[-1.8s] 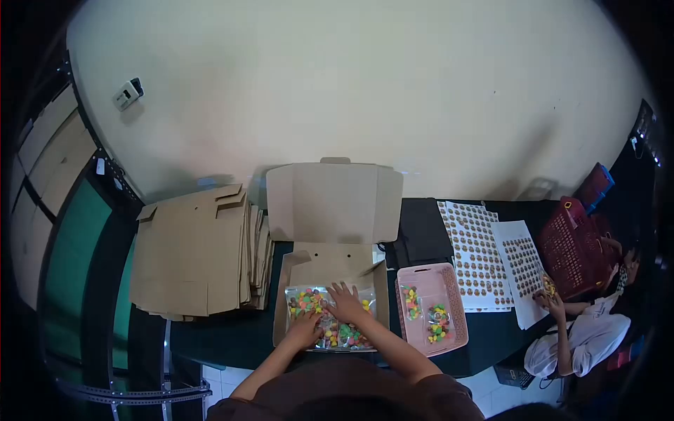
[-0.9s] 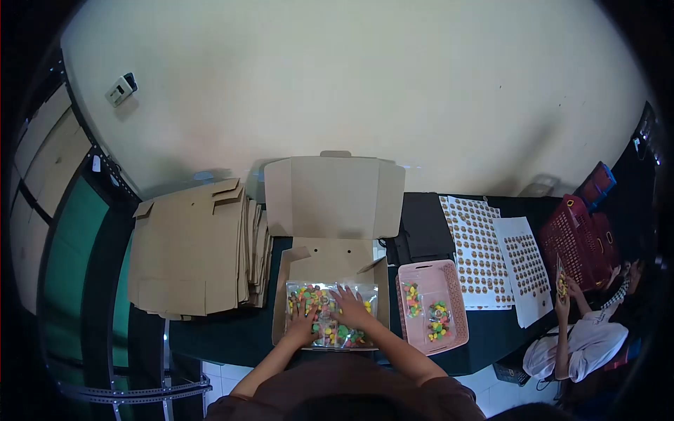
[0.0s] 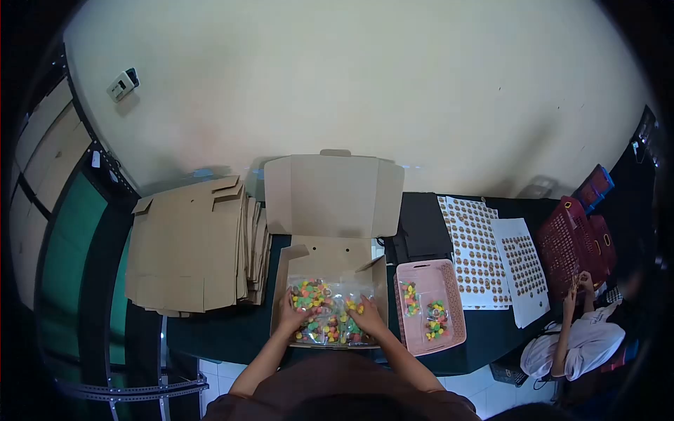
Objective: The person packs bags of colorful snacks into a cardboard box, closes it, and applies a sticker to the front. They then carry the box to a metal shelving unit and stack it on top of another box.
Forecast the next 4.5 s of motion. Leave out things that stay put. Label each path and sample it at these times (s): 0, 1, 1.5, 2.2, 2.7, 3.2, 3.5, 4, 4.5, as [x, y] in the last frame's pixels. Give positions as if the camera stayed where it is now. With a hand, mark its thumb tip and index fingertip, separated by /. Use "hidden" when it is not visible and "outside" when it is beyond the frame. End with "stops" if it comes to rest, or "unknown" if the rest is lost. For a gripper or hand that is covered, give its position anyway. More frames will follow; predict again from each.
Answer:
clear bag of colorful snacks: [311, 297] [332, 292] [333, 293] [337, 294] [345, 293] [348, 293] [352, 295] [346, 292] [344, 294]
clear bag of colorful snacks: [352, 310] [361, 302] stops
clear bag of colorful snacks: [312, 329] [304, 311] stops
left hand: [314, 312]/[289, 287] [315, 315]/[306, 303] [317, 336]/[293, 303] [311, 325]/[300, 294] [350, 331]/[349, 316] [352, 342]/[357, 323] [352, 338]/[354, 321] [365, 335]/[369, 318] [352, 331]/[356, 325]
right hand: [347, 311]/[363, 297] [342, 314]/[341, 288] [347, 314]/[344, 287] [350, 315]/[347, 287] [351, 311]/[353, 286] [354, 308]/[356, 287] [357, 306]/[359, 287] [352, 306]/[355, 290] [347, 306]/[351, 292]

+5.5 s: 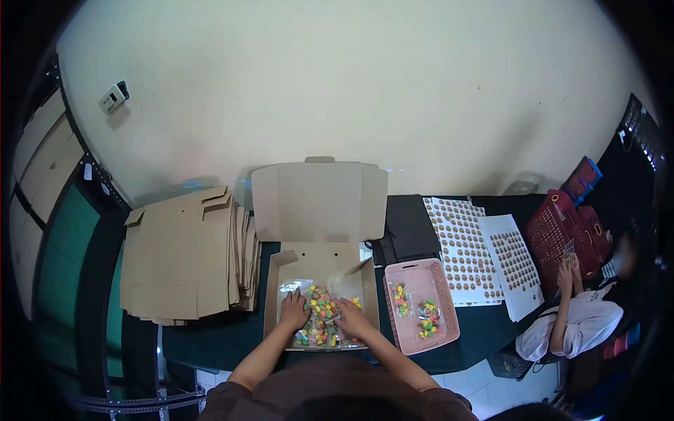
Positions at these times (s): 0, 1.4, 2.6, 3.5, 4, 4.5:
clear bag of colorful snacks: [321, 304] [313, 303] [307, 304] stops
left hand: [310, 311]/[304, 295] [315, 324]/[308, 301] [279, 312]/[266, 292] [283, 293]/[275, 283] [281, 277]/[278, 265] [282, 290]/[275, 277]
right hand: [335, 322]/[334, 298] [344, 314]/[343, 303] [365, 310]/[374, 292] [362, 304]/[365, 298] [363, 288]/[362, 284] [369, 290]/[370, 286]

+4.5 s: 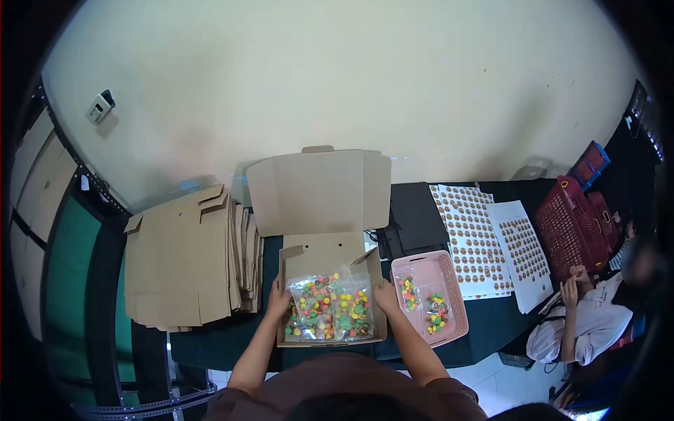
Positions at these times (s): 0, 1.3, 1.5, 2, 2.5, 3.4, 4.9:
clear bag of colorful snacks: [437, 309] [437, 309] [436, 311] [439, 286] [303, 301] [295, 304] [256, 302]
left hand: [286, 289]/[278, 276] [326, 331]/[320, 306] [327, 331]/[319, 306] [334, 327]/[328, 303] [309, 321]/[301, 306] [296, 320]/[298, 312] [244, 305]/[245, 297]
right hand: [375, 285]/[376, 280] [392, 308]/[396, 297] [412, 310]/[426, 297] [437, 300]/[440, 290] [319, 335]/[321, 308] [308, 317]/[310, 300] [313, 335]/[302, 317]

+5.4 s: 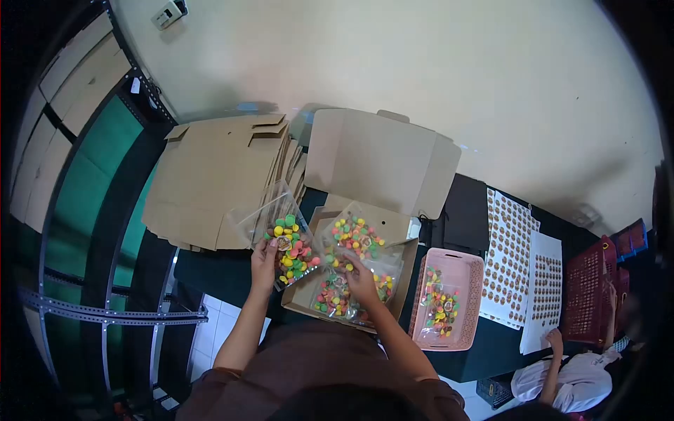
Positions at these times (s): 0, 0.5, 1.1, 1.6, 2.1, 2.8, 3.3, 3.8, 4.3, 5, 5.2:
clear bag of colorful snacks: [284, 240] [288, 242] [300, 235] [349, 274] [353, 277] [362, 281] [356, 295] [359, 287] stops
left hand: [274, 241]/[276, 233] [278, 245]/[281, 238] [291, 244]/[293, 236] [344, 281]/[341, 271] [347, 279]/[349, 277] [358, 302]/[355, 277] [345, 276]/[346, 276] [362, 300]/[356, 260] [363, 298]/[361, 270] [348, 289]/[355, 288] [337, 273]/[344, 274]
right hand: [345, 271]/[344, 254] [330, 304]/[326, 287] [384, 289]/[386, 268] [357, 281]/[377, 251] [357, 281]/[373, 255] [370, 278]/[383, 259] [374, 283]/[368, 283] [366, 288]/[366, 268] [359, 291]/[362, 270] [382, 301]/[385, 294] [396, 304]/[400, 299]

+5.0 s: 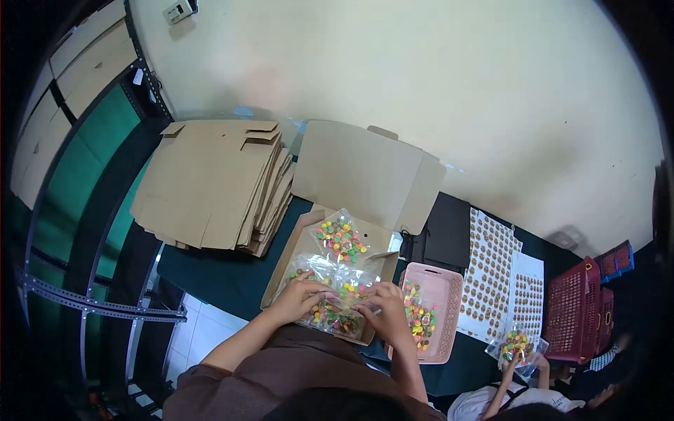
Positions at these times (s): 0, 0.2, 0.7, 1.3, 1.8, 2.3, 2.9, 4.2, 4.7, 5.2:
clear bag of colorful snacks: [341, 238] [341, 238] [341, 238] [344, 239] [333, 246] [327, 246] [317, 245] stops
clear bag of colorful snacks: [342, 298] [342, 298] [345, 302] [375, 289] [436, 257] [353, 272] [353, 264] [352, 261] [352, 261] hidden
clear bag of colorful snacks: [421, 322] [421, 322] [421, 322] [421, 322] [421, 322] [421, 322] [421, 322] [421, 323] [428, 317] [374, 264]
left hand: [327, 295]/[333, 295] [316, 279]/[323, 281] [337, 284]/[346, 287] [321, 249]/[331, 240] [311, 261]/[317, 250] [316, 269]/[322, 249] [322, 278]/[321, 254] [311, 281]/[313, 260] [306, 278]/[307, 258] [347, 279]/[340, 247]
right hand: [359, 309]/[363, 302] [373, 313]/[377, 308] [347, 307]/[334, 298] [412, 297]/[410, 287] [449, 293]/[448, 284] [380, 284]/[398, 271] [349, 277]/[351, 261] [415, 322]/[441, 320] [425, 314]/[449, 305] [372, 278]/[404, 264]

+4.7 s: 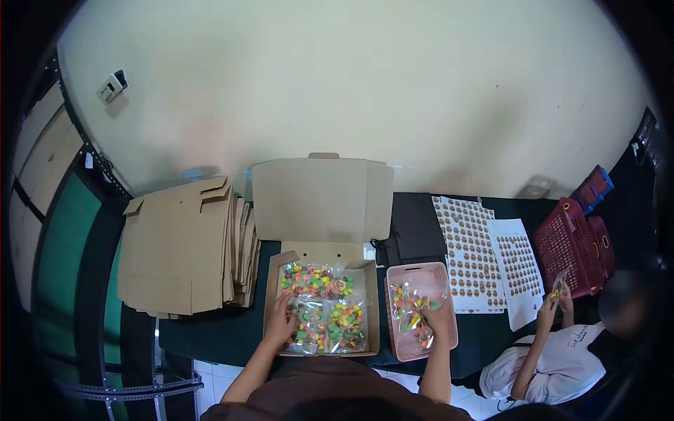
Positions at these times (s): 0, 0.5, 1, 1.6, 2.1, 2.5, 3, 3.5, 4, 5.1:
clear bag of colorful snacks: [422, 312] [350, 283] [333, 293] [335, 296] [343, 300] [338, 295] [344, 301] [336, 299] [330, 296] [329, 329]
left hand: [295, 314]/[291, 295] [331, 303]/[316, 277] [329, 305]/[321, 294] [336, 315]/[323, 298] [344, 321]/[328, 296] [338, 313]/[325, 293] [346, 323]/[330, 300] [336, 318]/[324, 298] [330, 315]/[319, 296] [322, 319]/[324, 312]
right hand: [419, 309]/[439, 293] [353, 296]/[380, 273] [344, 304]/[364, 279] [342, 307]/[357, 285] [348, 304]/[363, 286] [348, 305]/[362, 283] [352, 302]/[363, 286] [341, 314]/[359, 285] [340, 308]/[352, 285] [353, 318]/[349, 319]

